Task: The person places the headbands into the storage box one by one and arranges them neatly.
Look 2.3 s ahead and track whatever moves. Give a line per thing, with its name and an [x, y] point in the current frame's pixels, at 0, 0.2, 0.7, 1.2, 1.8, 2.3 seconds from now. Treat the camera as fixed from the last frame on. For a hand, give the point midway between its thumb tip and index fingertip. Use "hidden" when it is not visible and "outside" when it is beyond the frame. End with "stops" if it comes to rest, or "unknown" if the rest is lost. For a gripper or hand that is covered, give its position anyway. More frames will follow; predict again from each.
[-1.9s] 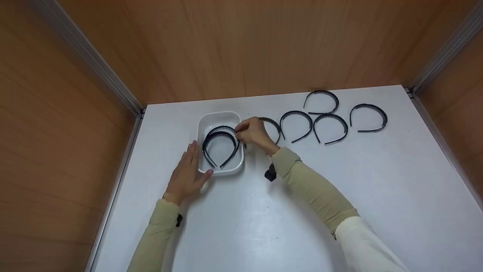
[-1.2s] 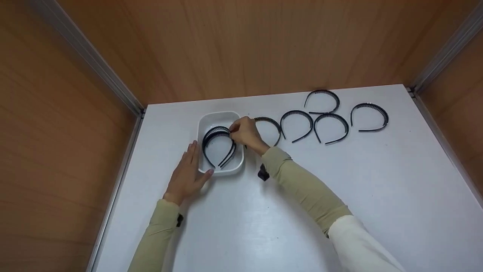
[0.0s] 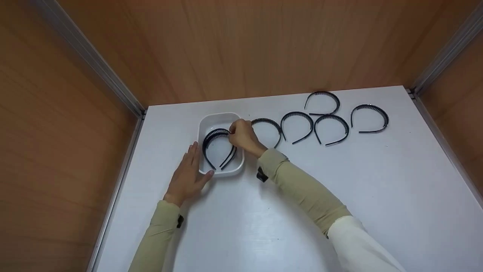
right hand: [227, 134] [226, 134] [226, 133] [233, 131] [260, 122] [284, 110]

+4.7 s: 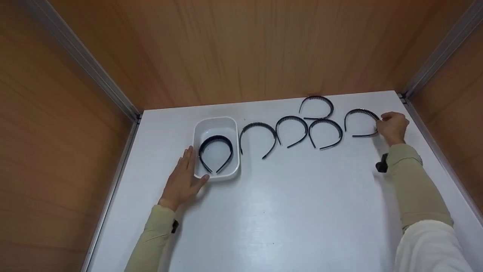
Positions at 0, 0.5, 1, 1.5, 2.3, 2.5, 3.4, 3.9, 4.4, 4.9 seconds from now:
black toothed headband: [362, 122] [363, 123] [362, 124] [365, 125] [366, 123] [364, 124] [352, 123] [340, 126] [329, 125] [321, 127]
right hand: [377, 120] [378, 123] [379, 126] [379, 127] [380, 125] [380, 124] [367, 121] [356, 121] [344, 121] [335, 121]

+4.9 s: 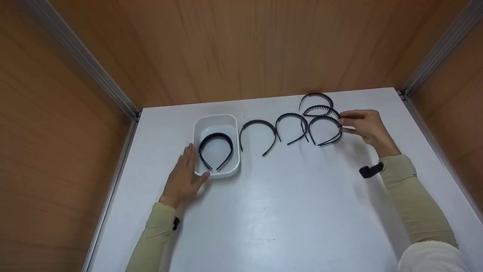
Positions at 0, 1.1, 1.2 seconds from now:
black toothed headband: [321, 124] [299, 130] [298, 131]
right hand: [335, 118] [313, 123] [312, 123]

